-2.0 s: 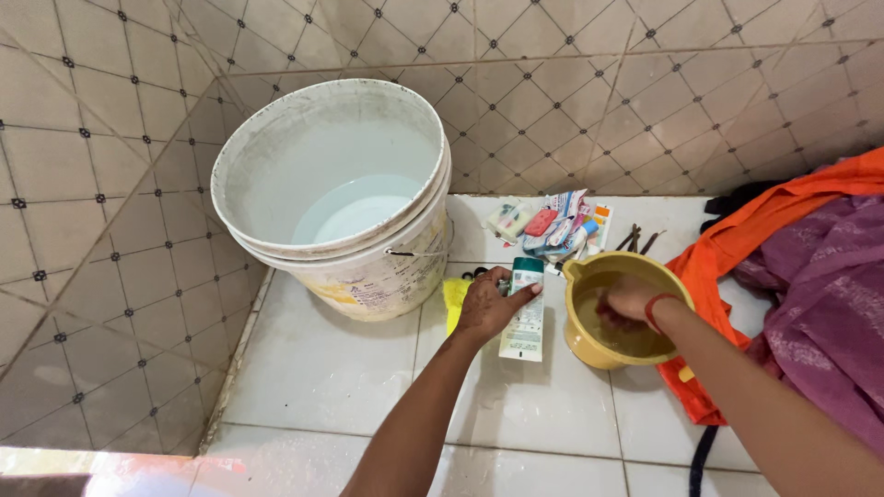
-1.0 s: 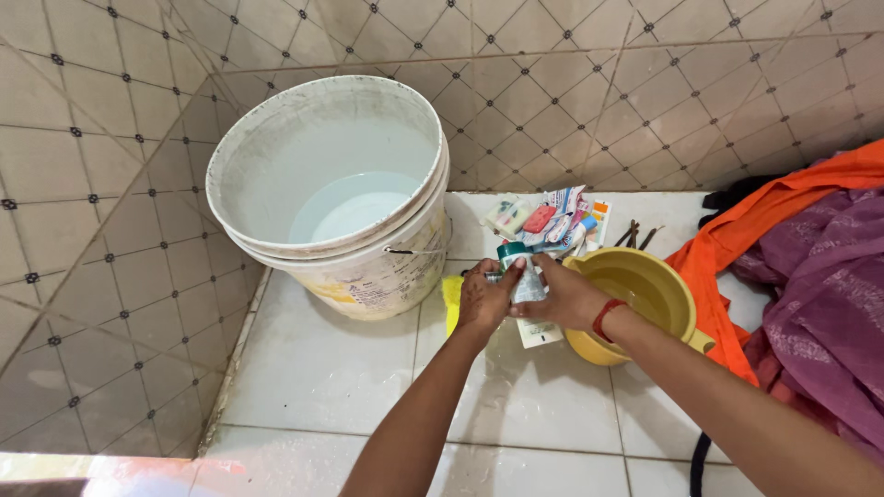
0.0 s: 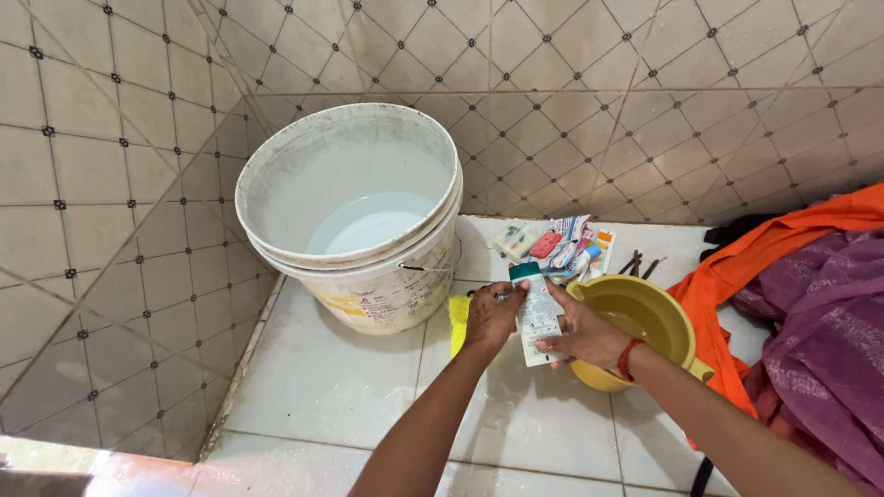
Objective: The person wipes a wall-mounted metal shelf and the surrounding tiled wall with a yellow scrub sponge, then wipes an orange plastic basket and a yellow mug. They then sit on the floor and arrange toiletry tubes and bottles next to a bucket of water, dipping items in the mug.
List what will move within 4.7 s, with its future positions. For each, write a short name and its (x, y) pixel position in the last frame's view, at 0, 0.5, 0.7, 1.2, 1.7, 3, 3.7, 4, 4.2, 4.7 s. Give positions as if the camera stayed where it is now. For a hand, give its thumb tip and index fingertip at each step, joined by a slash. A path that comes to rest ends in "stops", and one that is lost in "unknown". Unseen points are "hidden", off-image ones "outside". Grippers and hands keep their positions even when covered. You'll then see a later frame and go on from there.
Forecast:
white tube with green cap: (536, 313) (538, 315) (538, 314) (526, 317) (521, 312) (526, 289) (527, 270) (522, 274) (519, 276) (515, 277)
left hand: (528, 285)/(517, 297) (536, 289)/(508, 293) (535, 288)/(515, 293) (555, 298)/(509, 291) (544, 290)/(501, 286) (544, 266)/(494, 256) (544, 250)/(516, 246) (540, 257)/(504, 252) (538, 258)/(503, 249) (533, 263)/(491, 248)
right hand: (539, 346)/(546, 281) (539, 349)/(535, 299) (537, 341)/(530, 306) (539, 363)/(528, 308) (599, 316)/(597, 324) (531, 318)/(540, 311) (581, 297)/(593, 270) (553, 334)/(580, 276) (582, 302)/(591, 281) (674, 346)/(664, 292)

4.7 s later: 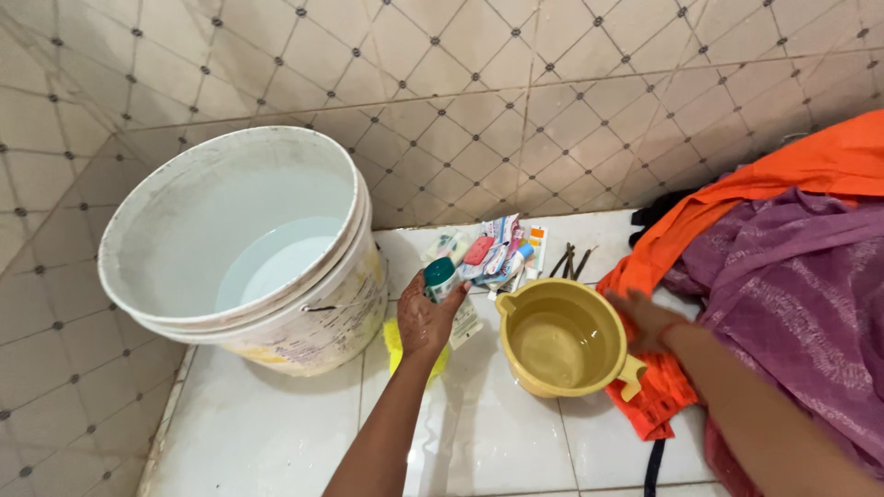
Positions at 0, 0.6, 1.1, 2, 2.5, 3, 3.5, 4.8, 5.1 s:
white tube with green cap: (453, 301) (462, 297) (449, 304) (448, 305) (463, 313) (461, 318) (456, 325) (433, 355) (418, 364)
yellow plastic mug: (561, 338) (561, 338) (561, 338) (645, 326) (652, 329) stops
orange cloth: (718, 197) (878, 133) (789, 161) stops
left hand: (468, 285)/(425, 273) (476, 283)/(434, 270) (470, 292)/(428, 269) (468, 294)/(429, 273) (481, 303)/(442, 284) (476, 302)/(441, 289) (467, 304)/(434, 297) (457, 337)/(473, 335) (441, 355)/(424, 325)
right hand: (623, 341)/(606, 289) (883, 159)/(878, 100) (580, 319)/(585, 278) (633, 316)/(632, 323) (544, 243)/(543, 238) (516, 273)/(517, 263) (512, 262)/(513, 258) (507, 326)/(510, 321) (527, 395)/(529, 390)

